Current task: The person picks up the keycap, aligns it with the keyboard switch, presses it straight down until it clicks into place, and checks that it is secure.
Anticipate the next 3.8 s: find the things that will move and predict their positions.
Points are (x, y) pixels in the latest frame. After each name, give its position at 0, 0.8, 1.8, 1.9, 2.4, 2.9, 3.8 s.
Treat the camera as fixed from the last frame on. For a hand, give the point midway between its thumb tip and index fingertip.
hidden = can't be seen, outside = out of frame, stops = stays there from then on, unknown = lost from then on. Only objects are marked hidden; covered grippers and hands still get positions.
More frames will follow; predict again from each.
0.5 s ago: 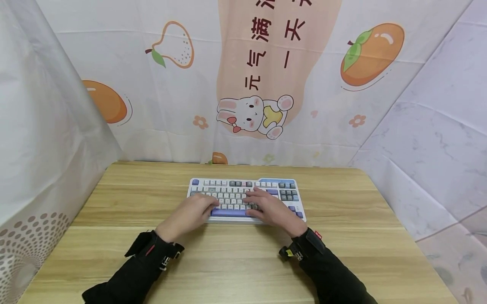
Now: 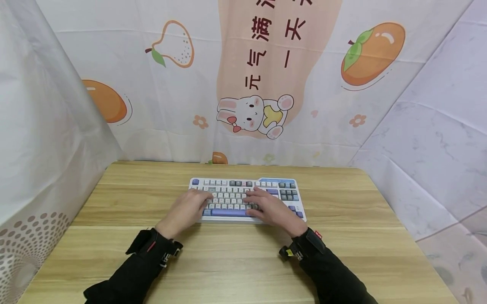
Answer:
left hand: (214, 201) (210, 200) (216, 191) (216, 190) (217, 190) (219, 191) (220, 194)

